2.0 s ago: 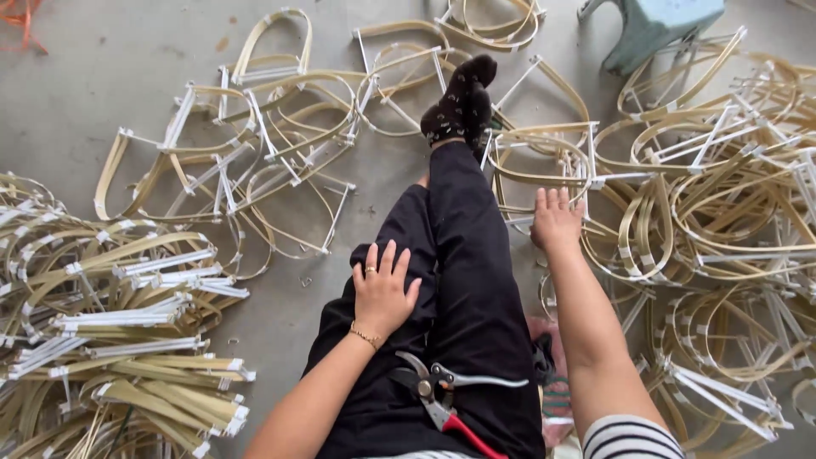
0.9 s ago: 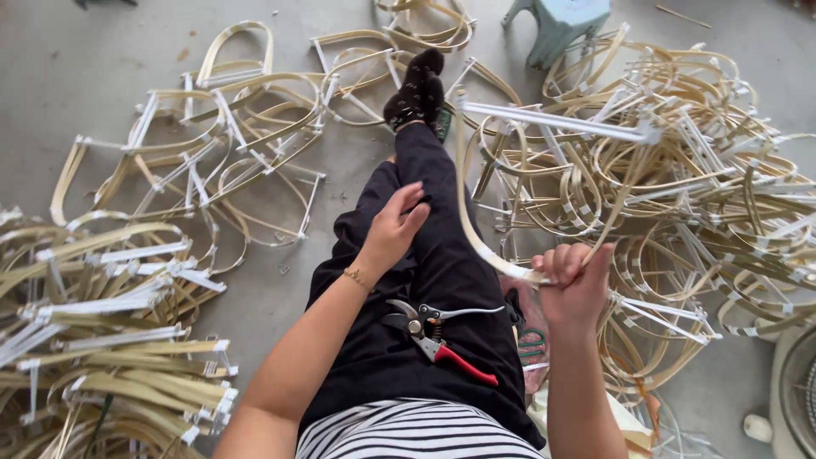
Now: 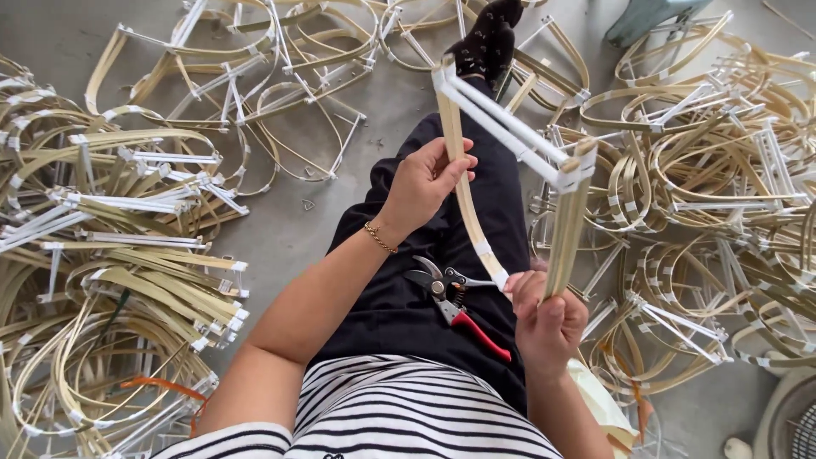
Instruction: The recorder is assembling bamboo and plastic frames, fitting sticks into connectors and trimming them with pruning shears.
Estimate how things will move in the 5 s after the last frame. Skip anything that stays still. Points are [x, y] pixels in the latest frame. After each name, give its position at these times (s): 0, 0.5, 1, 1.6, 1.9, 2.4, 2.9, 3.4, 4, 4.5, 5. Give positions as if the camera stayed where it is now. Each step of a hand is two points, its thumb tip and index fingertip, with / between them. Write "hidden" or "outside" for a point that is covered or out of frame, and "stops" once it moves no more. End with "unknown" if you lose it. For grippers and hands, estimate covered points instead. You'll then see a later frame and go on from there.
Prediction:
U-shaped bamboo frame with white crossbars: [513, 185] [543, 178] [657, 211] [651, 227] [628, 219] [591, 187] [529, 197] [355, 235] [373, 332] [387, 344] [386, 343]
red-handled pruning shears: [451, 300] [451, 300] [451, 300] [451, 300] [451, 300] [451, 300] [451, 300] [453, 296] [531, 291] [473, 303] [494, 299]
left hand: [465, 160]/[473, 149] [468, 166]/[482, 160] [519, 210]/[529, 171] [534, 236]/[555, 197] [534, 236]/[548, 200] [507, 188]/[503, 165] [467, 127]/[467, 100] [400, 151]/[418, 143] [437, 234]/[441, 252] [446, 251]/[460, 253] [442, 245]/[457, 241]
right hand: [559, 308]/[522, 312] [586, 315]/[537, 313] [647, 250]/[651, 215] [621, 241]/[607, 211] [614, 246]/[601, 221] [602, 253]/[589, 228] [558, 274]/[549, 252] [466, 332]/[465, 269] [514, 342]/[511, 331] [475, 346]/[477, 330] [495, 347]/[489, 273]

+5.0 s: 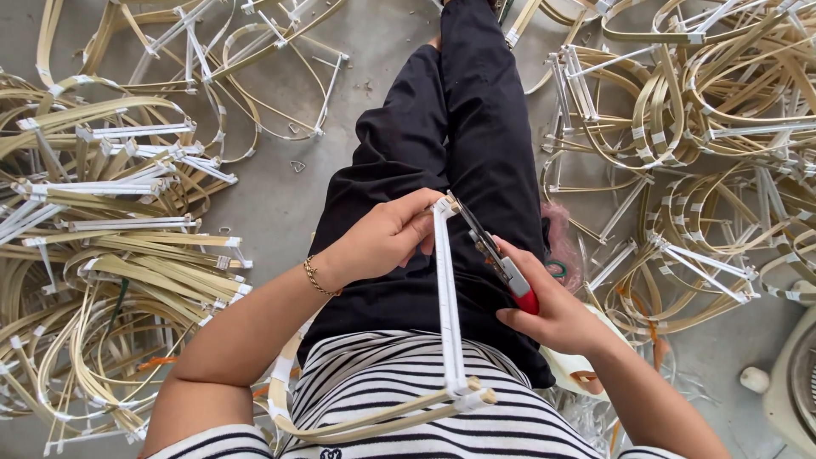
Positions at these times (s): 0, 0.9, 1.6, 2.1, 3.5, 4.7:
U-shaped bamboo frame with white crossbars: [383, 329] [375, 312] outside outside stops
U-shaped bamboo frame with white crossbars: [618, 102] [618, 102] [618, 102] [618, 102] [461, 134] [475, 148]
red-handled pruning shears: [500, 261] [474, 249] [461, 272] [466, 247] stops
left hand: [436, 217]/[454, 210] [427, 216]/[442, 213] outside [433, 137]/[423, 94] [393, 24]/[443, 49] [420, 153]/[432, 155]
right hand: [500, 318]/[492, 240] [485, 281]/[479, 241] [492, 297]/[489, 240] [547, 60]/[564, 31] [545, 224]/[535, 213] [498, 235]/[505, 234]

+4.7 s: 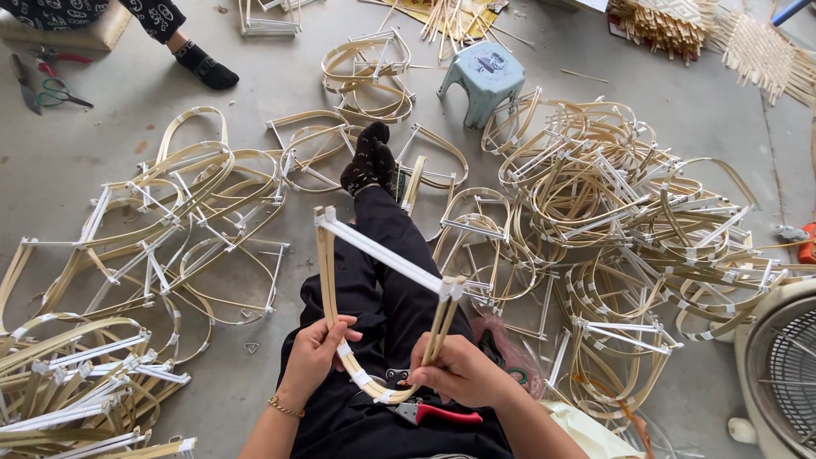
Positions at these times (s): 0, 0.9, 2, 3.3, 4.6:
U-shaped bamboo frame with white crossbars: [385, 306] [371, 302] [384, 301] [339, 321] [336, 398]
left hand: [342, 323]/[354, 322] [328, 310]/[329, 305] [306, 273]/[301, 264] [269, 269]/[262, 250] [399, 408]/[387, 393]
right hand: [414, 374]/[422, 371] [435, 318]/[438, 279] [433, 330]/[432, 294] [441, 328]/[432, 303] [407, 401]/[415, 426]

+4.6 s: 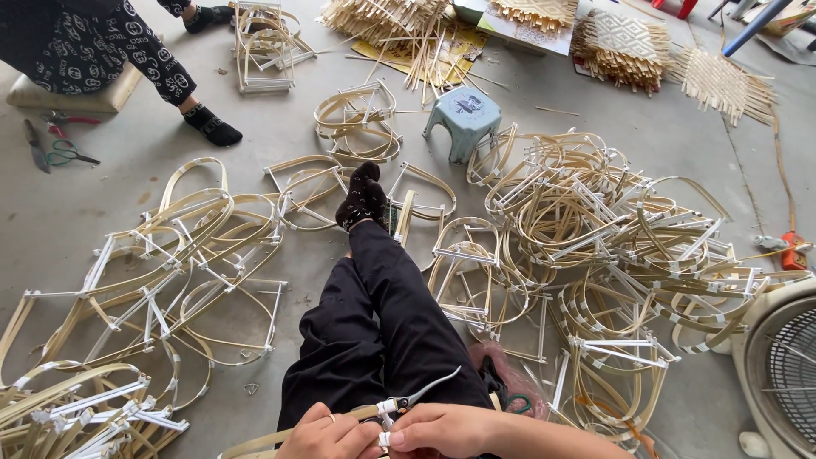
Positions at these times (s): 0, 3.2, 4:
left hand: [383, 444]/[371, 430] [367, 443]/[369, 434] [334, 400]/[346, 366]
right hand: [391, 437]/outside outside [380, 411]/[373, 410]

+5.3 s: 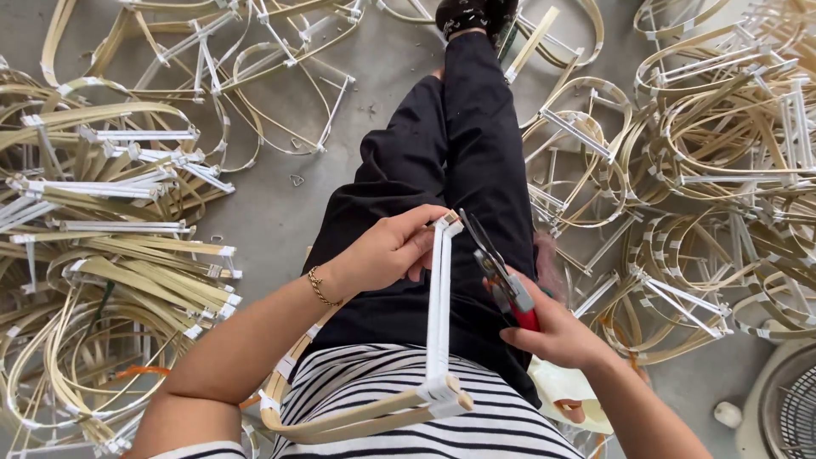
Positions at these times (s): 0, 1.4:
U-shaped bamboo frame with white crossbars: [370, 338] outside
red-handled pruning shears: [500, 274] [459, 320]
left hand: [437, 235]/[458, 220] [199, 48]/[186, 47]
right hand: [506, 335]/[492, 274] [474, 335]/[470, 283]

